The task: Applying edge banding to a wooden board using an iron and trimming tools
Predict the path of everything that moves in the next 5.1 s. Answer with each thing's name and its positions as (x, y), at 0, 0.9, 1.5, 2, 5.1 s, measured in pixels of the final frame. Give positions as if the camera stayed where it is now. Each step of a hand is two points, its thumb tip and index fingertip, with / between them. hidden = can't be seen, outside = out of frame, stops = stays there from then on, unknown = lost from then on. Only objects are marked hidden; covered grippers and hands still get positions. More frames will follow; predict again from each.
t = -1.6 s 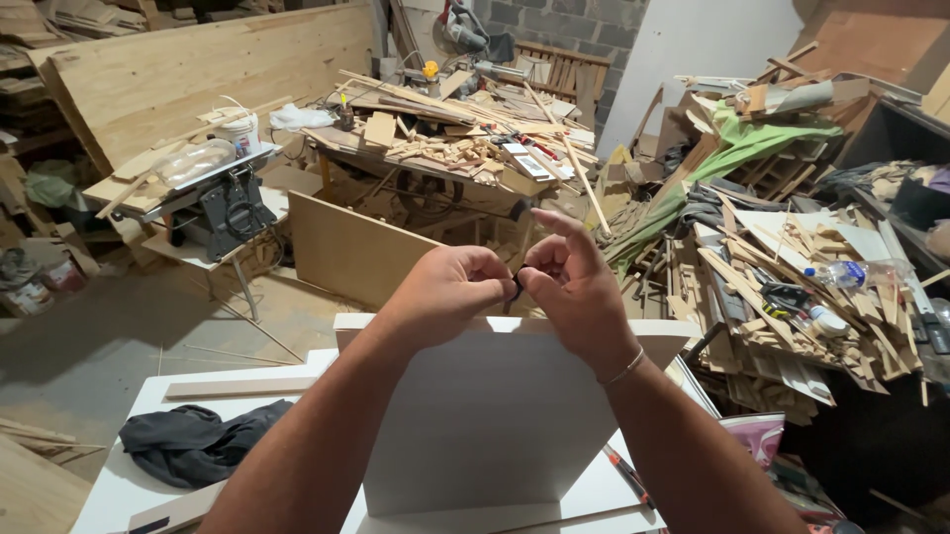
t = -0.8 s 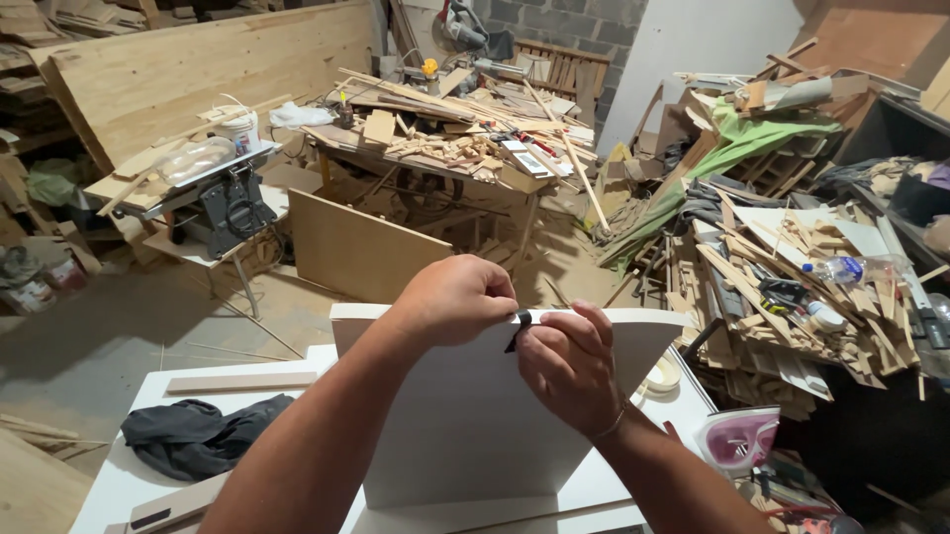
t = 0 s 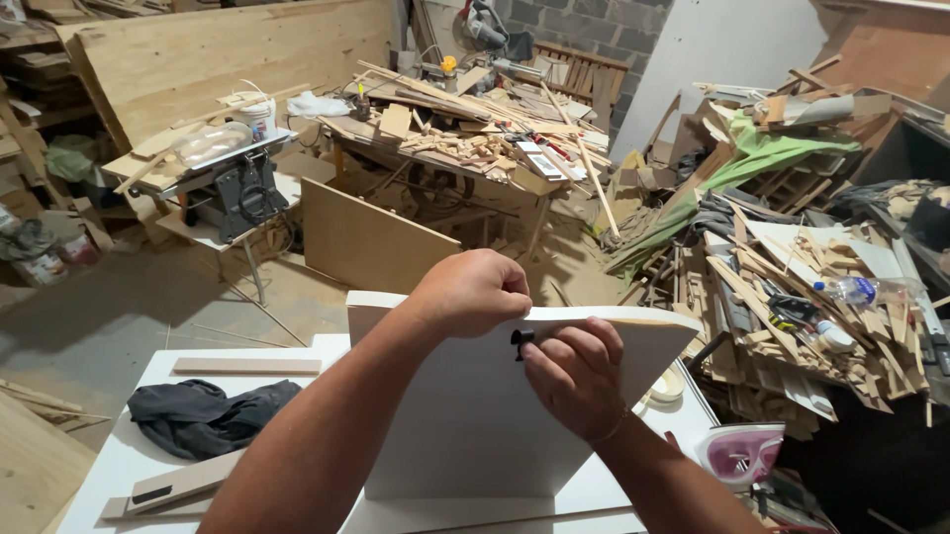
black tape piece: hidden (598, 306) (588, 313) (577, 254) hidden
white edge banding strip: (534, 313) (538, 310) (536, 307) (535, 311) (566, 295)
left hand: (521, 303)/(521, 313) (525, 297)/(518, 310) (525, 297)/(515, 311) (526, 295)/(514, 310) (195, 482)/(171, 519)
right hand: (531, 352)/(524, 349) (522, 343)/(592, 306) (516, 362)/(589, 306) (518, 336)/(575, 258) unknown

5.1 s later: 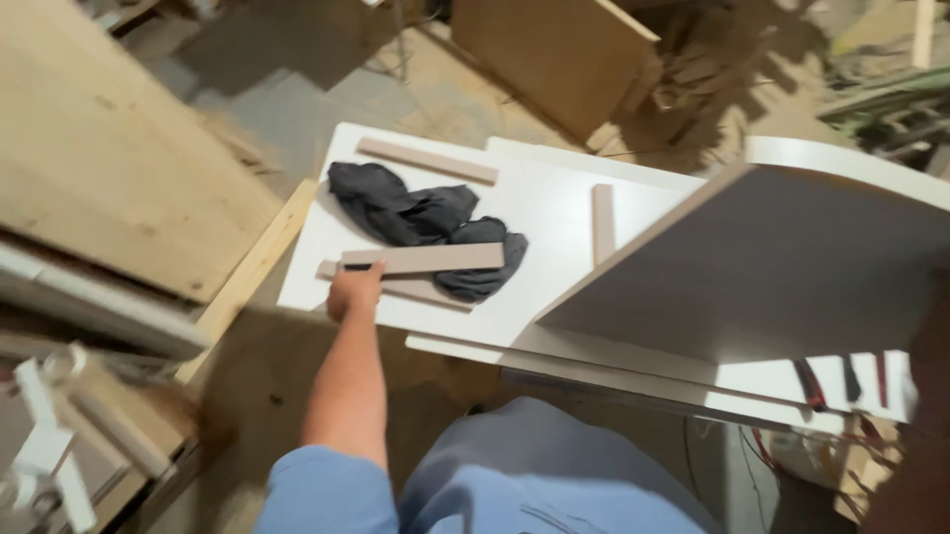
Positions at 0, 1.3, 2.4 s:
white edge banding strip: (861, 165) (770, 166) (713, 174)
left hand: (381, 264)/(361, 286) (730, 190)/(720, 184) (700, 187)/(710, 181)

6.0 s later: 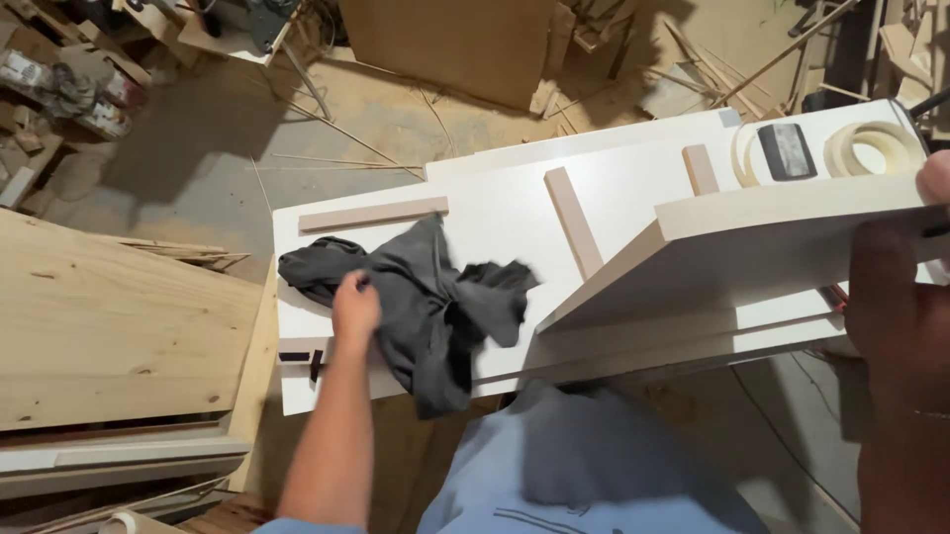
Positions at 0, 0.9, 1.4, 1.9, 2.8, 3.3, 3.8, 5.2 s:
large dark grey cloth: (430, 311) (440, 304) (441, 296) (735, 29) outside outside outside outside
white edge banding strip: (802, 200) (941, 196) outside outside outside stops
left hand: (372, 274)/(367, 271) (406, 327)/(409, 330) (401, 268)/(402, 268) outside outside outside outside outside

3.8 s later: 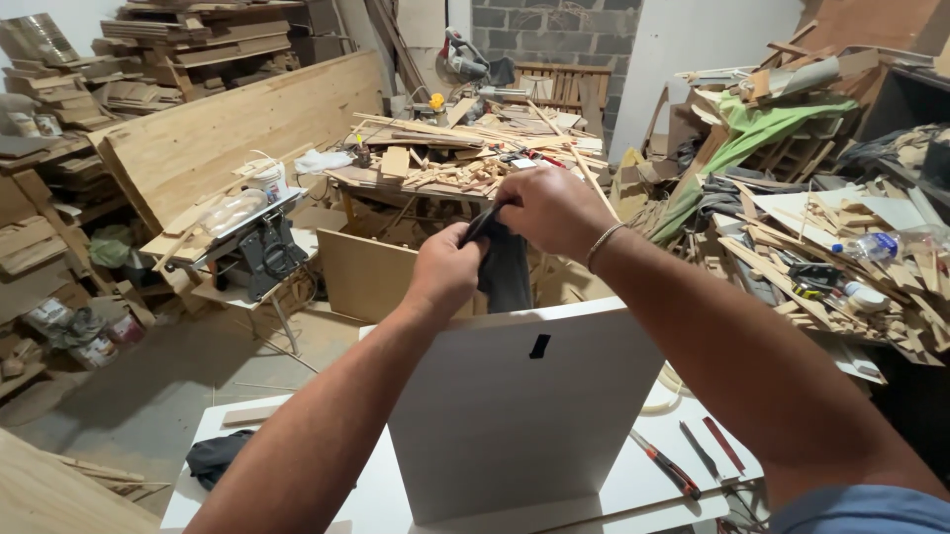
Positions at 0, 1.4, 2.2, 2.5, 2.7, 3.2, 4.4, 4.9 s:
large dark grey cloth: (502, 264) (561, 263) (539, 313) (527, 300) (521, 311) (521, 368) (542, 378) (547, 374)
left hand: (486, 243)/(488, 241) (438, 230)/(447, 231) (432, 225)/(443, 227) (426, 209)/(428, 216) (380, 245)/(381, 249) (430, 328)/(430, 315) (390, 370)/(379, 358) (376, 367)/(382, 359)
right hand: (497, 217)/(492, 211) (671, 221)/(680, 200) (666, 354)/(624, 302) (648, 345)/(618, 294) (652, 340)/(623, 298) (670, 348)/(635, 307) (690, 321)/(682, 309) (698, 319)/(695, 311)

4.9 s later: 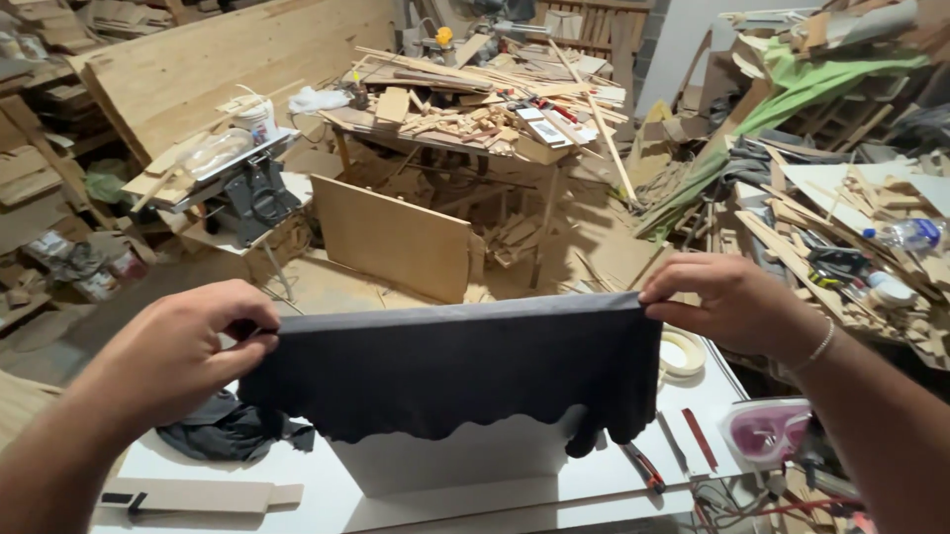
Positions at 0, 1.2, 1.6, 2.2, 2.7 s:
left hand: (266, 347)/(276, 338) (270, 340)/(272, 330) (256, 342)/(274, 318) (260, 337)/(267, 333) (252, 335)/(267, 335)

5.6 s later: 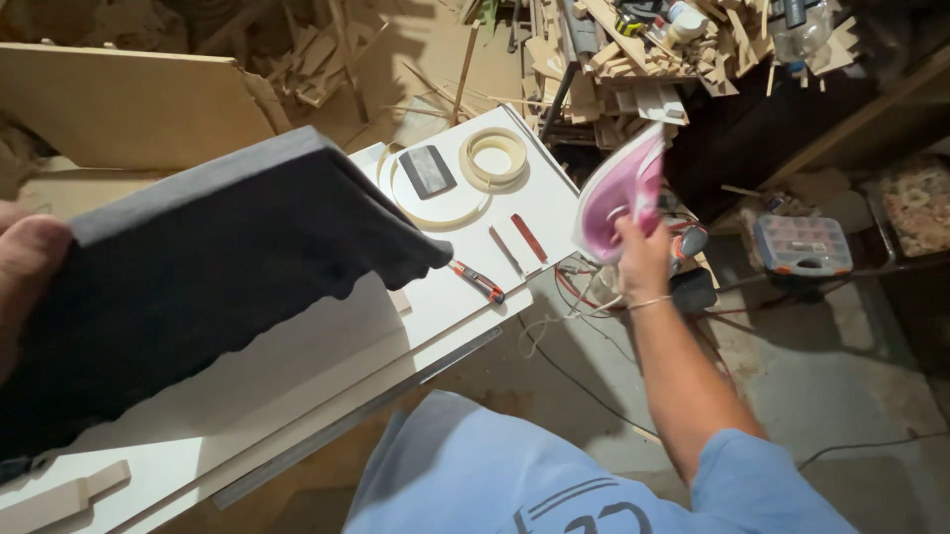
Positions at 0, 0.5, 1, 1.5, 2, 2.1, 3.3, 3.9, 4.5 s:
pink clothes iron: (620, 196) (570, 61) (300, 102) (198, 137) (146, 152) (117, 163) (240, 130) (241, 132) (241, 124)
large dark grey cloth: (208, 274) (174, 326) (101, 362) (106, 367) (98, 363) (94, 368) (82, 416) (100, 412) (88, 405)
left hand: (66, 216)/(66, 266) (123, 264)/(74, 298) (120, 282)/(67, 264) outside outside outside outside outside outside
right hand: (620, 223)/(628, 220) (597, 52)/(664, 51) (186, 90)/(278, 20) (17, 56)/(195, 21) outside/(138, 56) outside/(105, 53) (110, 36)/(243, 17) (107, 40)/(238, 23) (113, 32)/(240, 20)

